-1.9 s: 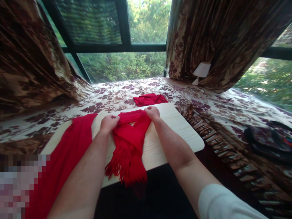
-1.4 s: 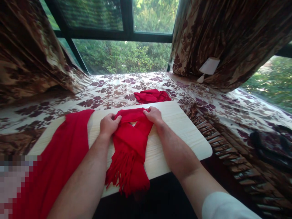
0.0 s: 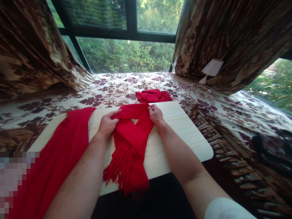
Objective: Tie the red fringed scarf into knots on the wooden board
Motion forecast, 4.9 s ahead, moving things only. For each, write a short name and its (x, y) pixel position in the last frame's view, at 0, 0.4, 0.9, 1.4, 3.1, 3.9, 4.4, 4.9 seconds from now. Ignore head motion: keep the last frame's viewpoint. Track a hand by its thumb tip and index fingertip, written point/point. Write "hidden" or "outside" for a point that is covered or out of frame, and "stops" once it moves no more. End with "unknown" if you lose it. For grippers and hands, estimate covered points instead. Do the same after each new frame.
left hand: (120, 120)/(121, 110) (119, 117)/(119, 109) (119, 119)/(121, 114) (116, 120)/(119, 112) (103, 125)/(103, 121) (109, 127)/(112, 127) stops
right hand: (149, 107)/(148, 108) (148, 107)/(147, 108) (152, 111)/(148, 110) (150, 110)/(146, 107) (167, 119)/(167, 118) stops

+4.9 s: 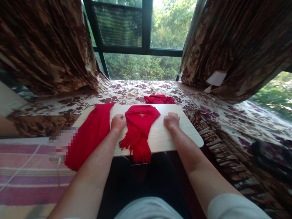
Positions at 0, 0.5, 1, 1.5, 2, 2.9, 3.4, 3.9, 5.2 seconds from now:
red fringed scarf: (139, 127) (139, 127) (139, 127) (139, 127) (140, 127) (141, 127) (145, 124) (146, 122) (152, 117)
left hand: (124, 118)/(125, 119) (124, 118)/(125, 118) (124, 118)/(125, 118) (124, 118)/(125, 117) (137, 120)/(128, 125) (141, 126)/(139, 124) (145, 124)/(144, 123) (143, 120)/(144, 122) (150, 117)/(147, 115)
right hand: (168, 116)/(168, 116) (167, 116)/(168, 116) (167, 116)/(168, 116) (167, 116)/(168, 116) (163, 113)/(163, 112) (152, 112)/(152, 110) (153, 109)/(151, 106) (153, 109)/(151, 105) (159, 103)/(157, 100)

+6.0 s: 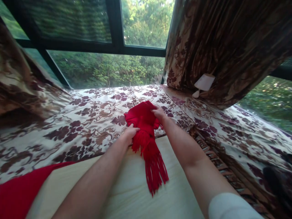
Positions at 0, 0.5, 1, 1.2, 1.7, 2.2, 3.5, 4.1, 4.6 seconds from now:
red fringed scarf: (144, 128) (144, 119) stops
red fringed scarf: (23, 192) (23, 192) (23, 192) (23, 192) (23, 192) (23, 192) (23, 192) (23, 192) (41, 185)
left hand: (142, 128)/(138, 123) (142, 118)/(139, 116) (140, 124)/(137, 120) (141, 127)/(137, 126) (137, 129)/(134, 124) (126, 148)/(125, 137) outside outside outside

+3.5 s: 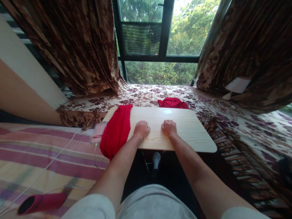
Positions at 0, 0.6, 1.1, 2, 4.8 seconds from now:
red fringed scarf: (120, 128) (120, 128) (114, 124) (122, 129) hidden
left hand: (148, 126)/(148, 125) (147, 125)/(147, 126) (133, 116)/(133, 116) (124, 114)/(125, 114) unknown

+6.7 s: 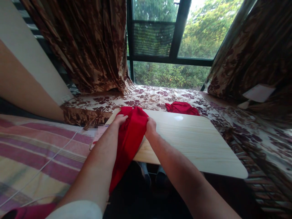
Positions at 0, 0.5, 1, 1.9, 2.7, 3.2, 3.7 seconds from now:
red fringed scarf: (132, 137) (145, 139) (146, 139) (144, 142) (154, 146) (158, 152) (166, 144)
right hand: (142, 117)/(140, 117) (155, 119)/(153, 117) (157, 123)/(154, 120) (142, 119)/(140, 116) (165, 126)/(161, 123) (166, 134)/(161, 131) (168, 149)/(165, 141)

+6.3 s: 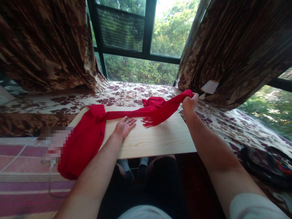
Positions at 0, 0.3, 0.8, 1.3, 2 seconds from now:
red fringed scarf: (148, 111) (148, 112) (144, 113) (140, 116) (146, 124)
left hand: (127, 117)/(128, 117) (127, 117)/(128, 117) (128, 118)/(129, 117) (129, 118)/(131, 118) (136, 128)/(136, 125)
right hand: (187, 96)/(186, 92) (179, 105)/(178, 101) (146, 120)/(150, 117) (144, 121)/(145, 118) (159, 120)/(161, 122)

